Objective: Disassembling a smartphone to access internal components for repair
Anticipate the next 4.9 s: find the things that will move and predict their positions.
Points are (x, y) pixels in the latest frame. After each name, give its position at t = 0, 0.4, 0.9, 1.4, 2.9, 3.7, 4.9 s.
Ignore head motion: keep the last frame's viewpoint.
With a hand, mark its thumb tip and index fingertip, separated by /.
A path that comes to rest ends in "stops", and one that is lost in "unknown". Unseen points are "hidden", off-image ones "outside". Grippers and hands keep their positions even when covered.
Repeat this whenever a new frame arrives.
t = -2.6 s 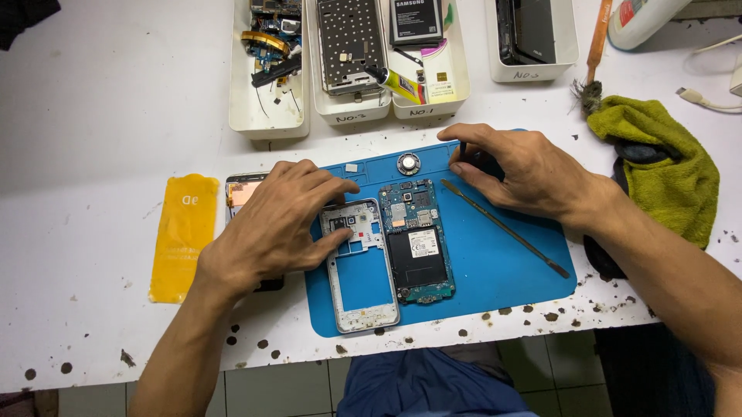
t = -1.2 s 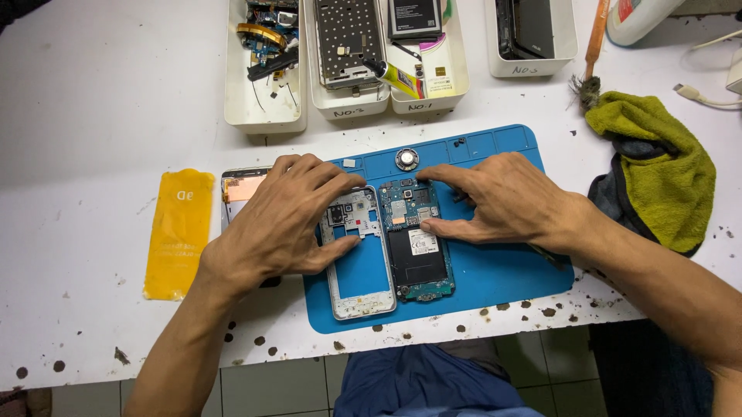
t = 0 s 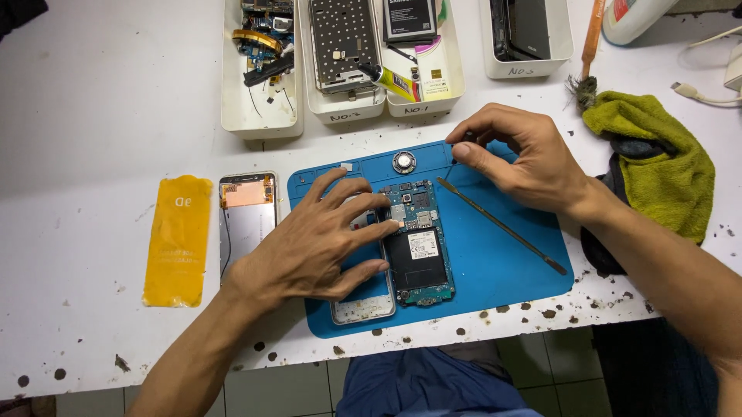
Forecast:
small black precision screwdriver: (461, 146) (458, 157) (457, 159) (459, 155) (462, 170) (438, 168) (451, 185)
left hand: (387, 267)/(398, 226) (388, 267)/(399, 227) (383, 236)/(387, 201) (359, 196)/(367, 195) (386, 239)/(382, 215) (395, 258)/(394, 223) (400, 263)/(398, 219)
right hand: (456, 151)/(450, 138) (450, 165)/(446, 152) (450, 171)/(444, 152) (450, 172)/(443, 154) (450, 182)/(451, 167) (419, 177)/(419, 166) (411, 191)/(413, 182)

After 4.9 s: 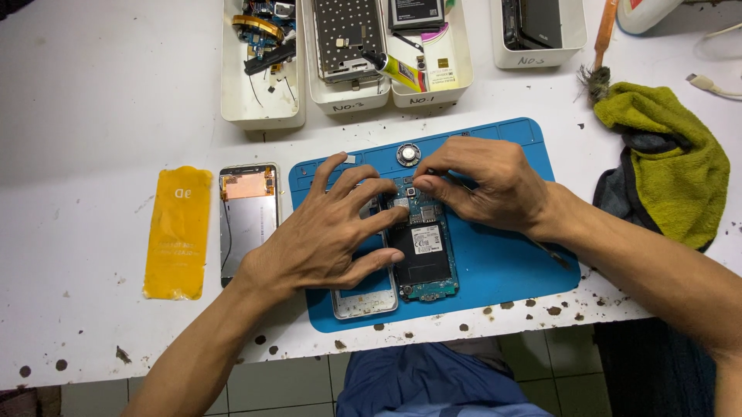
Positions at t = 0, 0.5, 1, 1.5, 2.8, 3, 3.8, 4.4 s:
small black precision screwdriver: (457, 178) (461, 184) (464, 189) (458, 193) (460, 187) (460, 186) (459, 193) (466, 189)
left hand: (403, 257)/(402, 213) (366, 189)/(374, 166) (354, 174)/(358, 156) (354, 175)/(357, 157) (352, 177)/(354, 161) stops
right hand: (416, 184)/(418, 175) (413, 191)/(408, 160) (413, 190)/(410, 171) (412, 196)/(408, 183) (420, 189)/(415, 166) (420, 189)/(416, 166) (418, 199)/(417, 184) (419, 197)/(421, 178)

